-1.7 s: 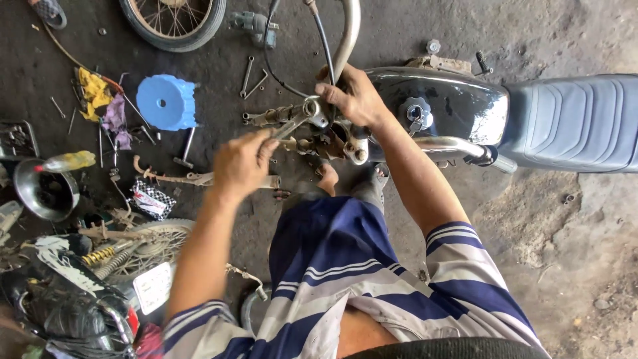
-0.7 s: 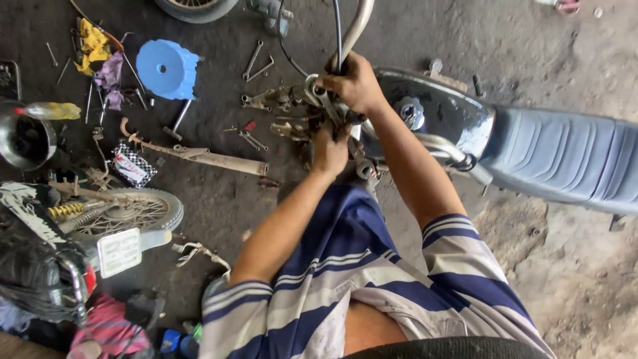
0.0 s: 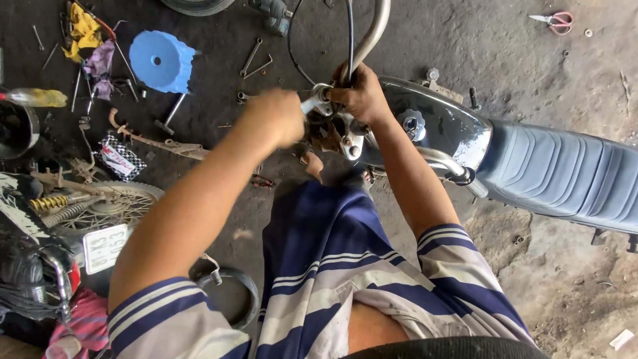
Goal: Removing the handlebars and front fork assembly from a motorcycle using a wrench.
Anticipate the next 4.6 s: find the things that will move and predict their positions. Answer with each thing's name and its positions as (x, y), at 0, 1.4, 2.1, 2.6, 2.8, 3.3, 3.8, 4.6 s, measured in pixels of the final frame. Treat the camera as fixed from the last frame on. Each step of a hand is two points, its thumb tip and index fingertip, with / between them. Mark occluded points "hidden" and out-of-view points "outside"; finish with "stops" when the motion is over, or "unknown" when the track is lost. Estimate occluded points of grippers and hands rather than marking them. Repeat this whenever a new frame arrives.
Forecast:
large silver combination wrench: (295, 115) (278, 73) (316, 145) (280, 103) (283, 74) (335, 130) (295, 92) (292, 118)
left hand: (293, 124)/(288, 124) (287, 78)/(278, 87) (330, 149)/(329, 149) (291, 102)/(286, 107) (299, 66)/(295, 69) (345, 152)/(351, 138) (294, 91)/(289, 102) (303, 115)/(301, 125)
right hand: (329, 95)/(338, 83) (325, 96)/(338, 82) (335, 92)/(338, 73) (335, 93)/(348, 74) (329, 91)/(333, 82) stops

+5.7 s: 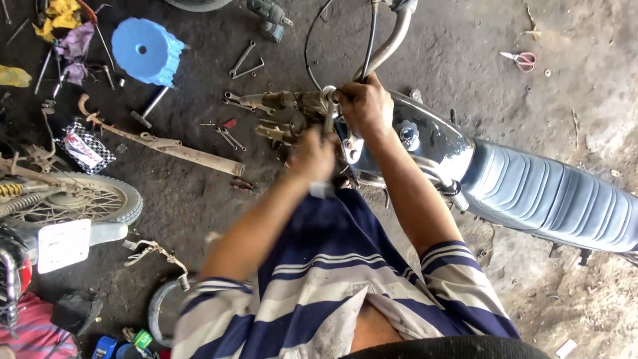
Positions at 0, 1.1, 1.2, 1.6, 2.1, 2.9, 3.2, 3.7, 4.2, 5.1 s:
large silver combination wrench: (325, 140) (348, 142) (341, 140) (302, 121) (342, 134) (322, 138) (344, 141) (299, 129) (316, 139) (320, 135)
left hand: (335, 131)/(332, 131) (346, 128)/(357, 137) (346, 134)/(345, 142) (315, 117)/(315, 130) (351, 152)/(351, 153) (334, 148)/(329, 154) (350, 146)/(340, 148) (313, 129)/(311, 130) (331, 145)/(324, 141) (331, 145)/(329, 146)

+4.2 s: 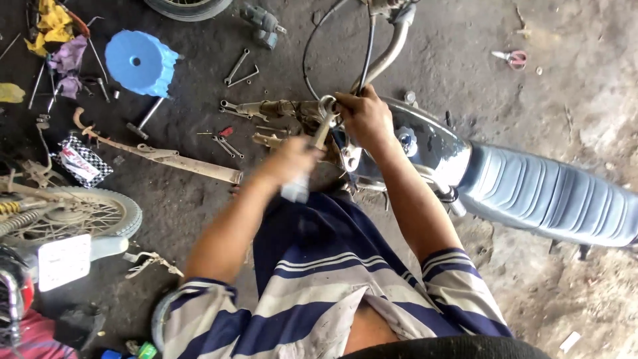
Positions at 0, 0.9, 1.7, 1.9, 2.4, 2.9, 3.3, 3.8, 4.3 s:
large silver combination wrench: (313, 148) (318, 143) (293, 134) (289, 124) (354, 154) (306, 133) (332, 146) (351, 147) (344, 148)
left hand: (329, 153)/(321, 148) (329, 153)/(327, 154) (301, 134)/(302, 144) (299, 123)/(292, 138) (362, 158)/(359, 153) (316, 131)/(316, 141) (342, 159)/(341, 161) (365, 155)/(361, 157) (351, 158)/(346, 157)

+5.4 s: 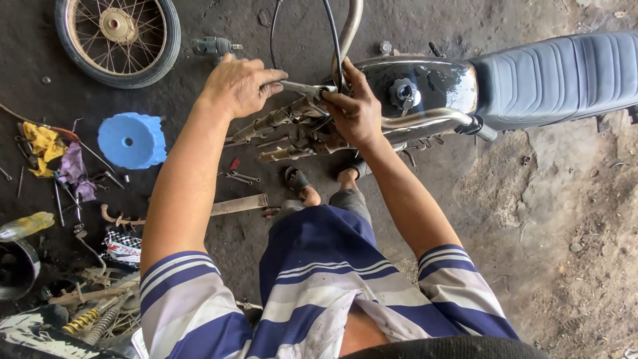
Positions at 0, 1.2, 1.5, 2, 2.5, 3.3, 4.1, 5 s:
large silver combination wrench: (279, 84) (277, 95) (274, 94) (274, 84) (335, 129) (324, 139) (298, 128) (283, 103)
left hand: (281, 89)/(285, 76) (289, 89)/(265, 106) (295, 92)/(269, 105) (296, 87)/(273, 89) (346, 135)/(347, 137) (333, 134)/(336, 135) (308, 118)/(300, 140) (302, 94)/(289, 123)
right hand: (321, 101)/(324, 94) (327, 85)/(324, 77) (329, 87)/(328, 76) (328, 91)/(327, 73) (332, 93)/(332, 78) (333, 89)/(333, 74) stops

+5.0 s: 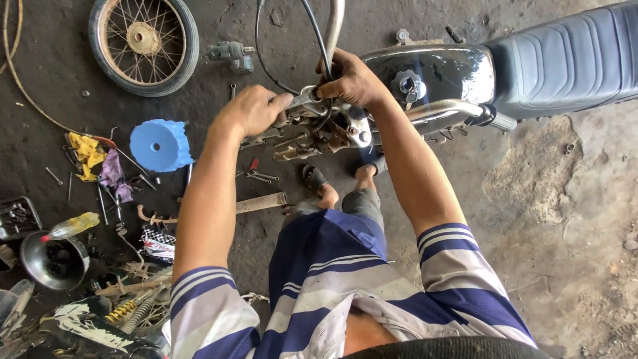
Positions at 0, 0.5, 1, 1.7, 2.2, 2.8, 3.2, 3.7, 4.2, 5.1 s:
large silver combination wrench: (274, 108) (322, 135) (284, 127) (257, 114) (264, 90) (321, 144) (311, 144) (268, 125) (347, 132) (310, 143)
left hand: (293, 97)/(282, 127) (320, 126)/(332, 145) (302, 112)/(300, 135) (276, 106)/(261, 107) (293, 96)/(270, 98) (328, 143)/(332, 158) (321, 143)/(320, 152) (278, 122)/(282, 131) (357, 131)/(359, 122) (320, 142)/(319, 151)
right hand: (321, 93)/(321, 73) (317, 95)/(321, 76) (318, 92)/(322, 75) (317, 98)/(319, 79) (316, 96)/(320, 78) (314, 96)/(323, 80) (319, 96)/(320, 77) (314, 100)/(321, 83) (314, 97)/(320, 80) (315, 96)/(327, 88)

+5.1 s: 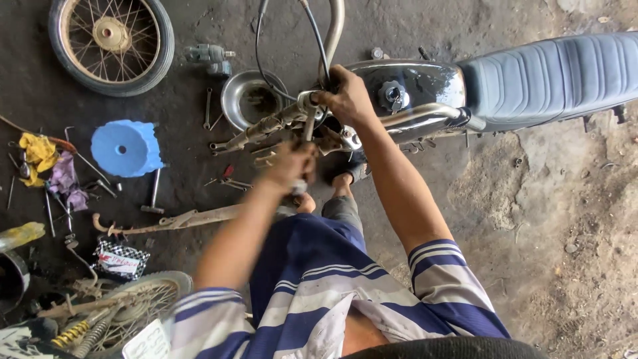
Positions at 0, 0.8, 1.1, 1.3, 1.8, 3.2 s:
large silver combination wrench: (305, 143) (280, 127) (333, 134) (312, 136) (305, 140) (276, 126)
left hand: (316, 142)/(314, 151) (287, 125)/(285, 142) (335, 134)/(342, 139) (317, 138)/(322, 141) (310, 139)/(316, 143) (282, 124)/(284, 129)

